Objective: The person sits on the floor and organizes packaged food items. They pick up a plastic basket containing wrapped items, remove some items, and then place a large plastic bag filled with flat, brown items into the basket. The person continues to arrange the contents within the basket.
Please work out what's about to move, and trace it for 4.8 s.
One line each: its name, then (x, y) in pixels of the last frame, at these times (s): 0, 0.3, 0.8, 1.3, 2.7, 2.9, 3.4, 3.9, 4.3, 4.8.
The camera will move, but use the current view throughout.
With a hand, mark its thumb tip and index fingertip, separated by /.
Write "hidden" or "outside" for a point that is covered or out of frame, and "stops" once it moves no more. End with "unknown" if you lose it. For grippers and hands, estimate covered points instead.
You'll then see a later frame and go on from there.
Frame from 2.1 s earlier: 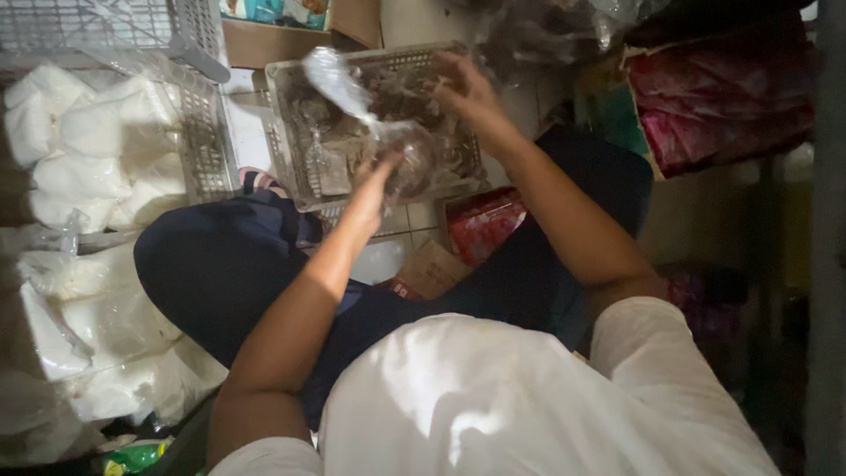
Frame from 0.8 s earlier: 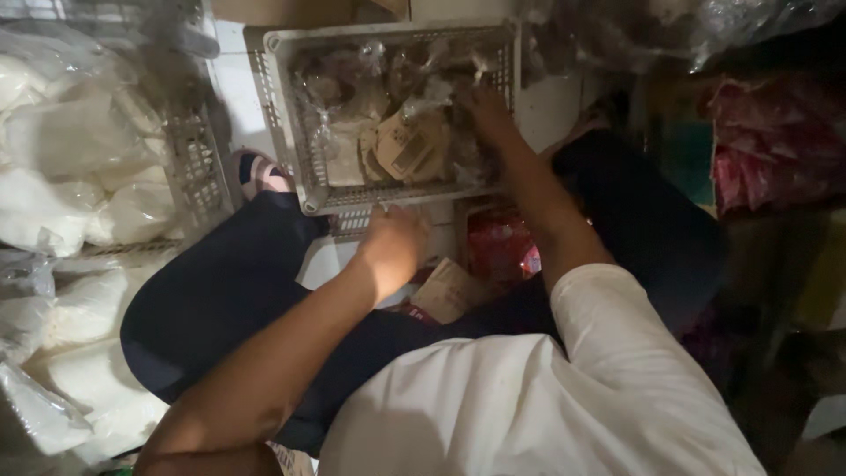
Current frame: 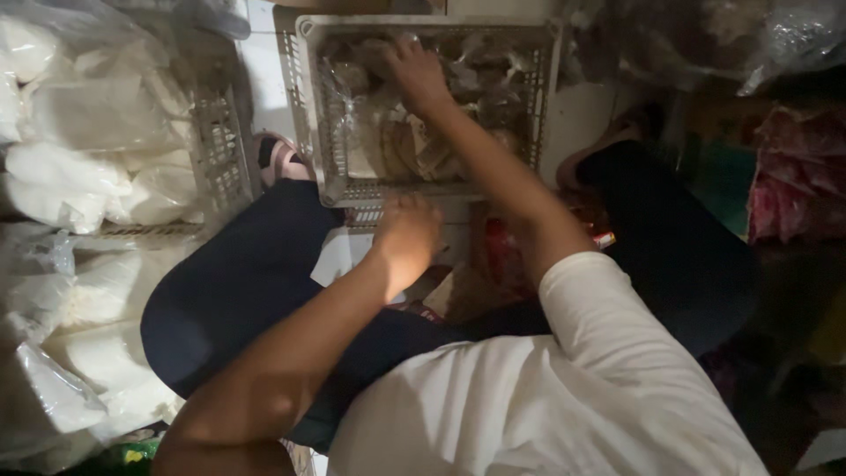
round brown item in clear plastic: (452, 63) (443, 68) (429, 71) (431, 137) (515, 103) (515, 110) (507, 107) (512, 101) stops
round brown item in clear plastic: (404, 84) (404, 84) (404, 84) (404, 84) (404, 84) (404, 84) (404, 84) (404, 84) (421, 83) (425, 91)
left hand: (434, 242)/(425, 219) (435, 229)/(425, 207) (411, 211)/(402, 198) (435, 156)/(415, 106) (451, 80)/(446, 63) (447, 98)/(437, 82) (428, 129)/(418, 122) (416, 185)/(401, 164) (421, 176)/(412, 152) (415, 165)/(408, 153)
right hand: (411, 85)/(392, 53) (411, 69)/(414, 62) (414, 68)/(401, 54) (441, 133)/(435, 126) (502, 129)/(525, 68) (510, 133)/(528, 86) (504, 127)/(506, 91) (431, 83)/(436, 54) (417, 83)/(424, 59) (440, 84)/(448, 80)

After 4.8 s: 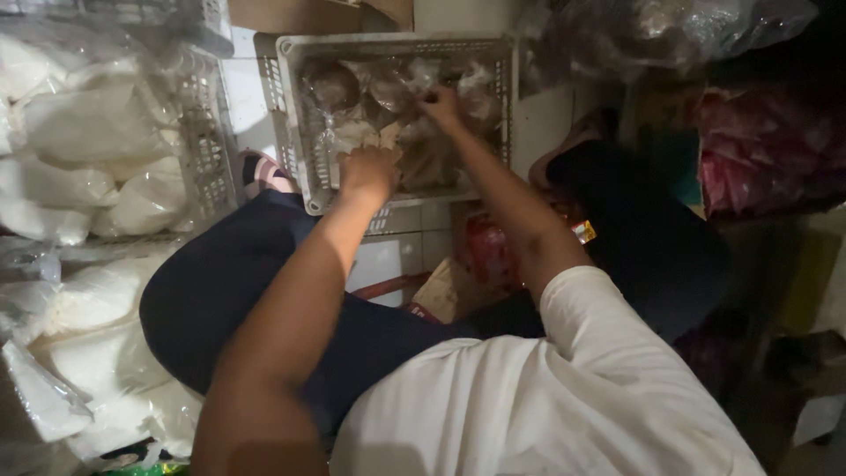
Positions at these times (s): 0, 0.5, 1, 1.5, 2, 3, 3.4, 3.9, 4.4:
round brown item in clear plastic: (393, 90) (394, 88) (417, 143) (494, 149) (486, 157) (484, 159) (483, 161) (472, 170) (477, 166)
left hand: (390, 165)/(383, 155) (401, 164)/(390, 126) (441, 135)/(394, 110) (463, 114)/(480, 118) (465, 125)/(477, 128) (428, 113)/(428, 101) (425, 121)/(422, 108) (352, 148)/(334, 146) (345, 135)/(331, 126)
right hand: (409, 89)/(416, 85) (416, 71)/(416, 71) (441, 118)/(441, 118) (536, 128)/(548, 87) (517, 157)/(494, 143) (503, 158)/(522, 152) (465, 190)/(473, 156) (451, 199)/(461, 163) (453, 194)/(465, 163)

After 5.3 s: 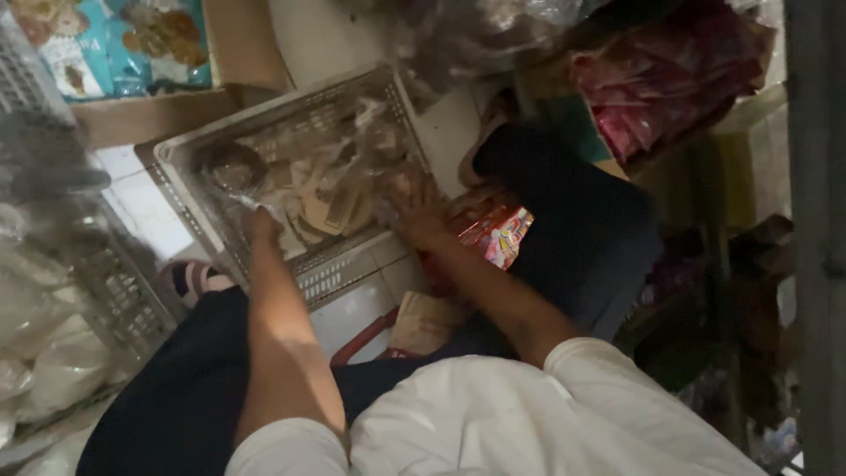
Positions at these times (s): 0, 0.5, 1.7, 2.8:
round brown item in clear plastic: (235, 169) (274, 178) (392, 211) (400, 113)
left hand: (266, 204)/(264, 209) (277, 140)/(291, 148) (426, 263)/(422, 259) (382, 283)/(352, 255)
right hand: (386, 218)/(387, 184) (395, 215)/(397, 184) (410, 187)/(403, 182) (407, 104)/(406, 96)

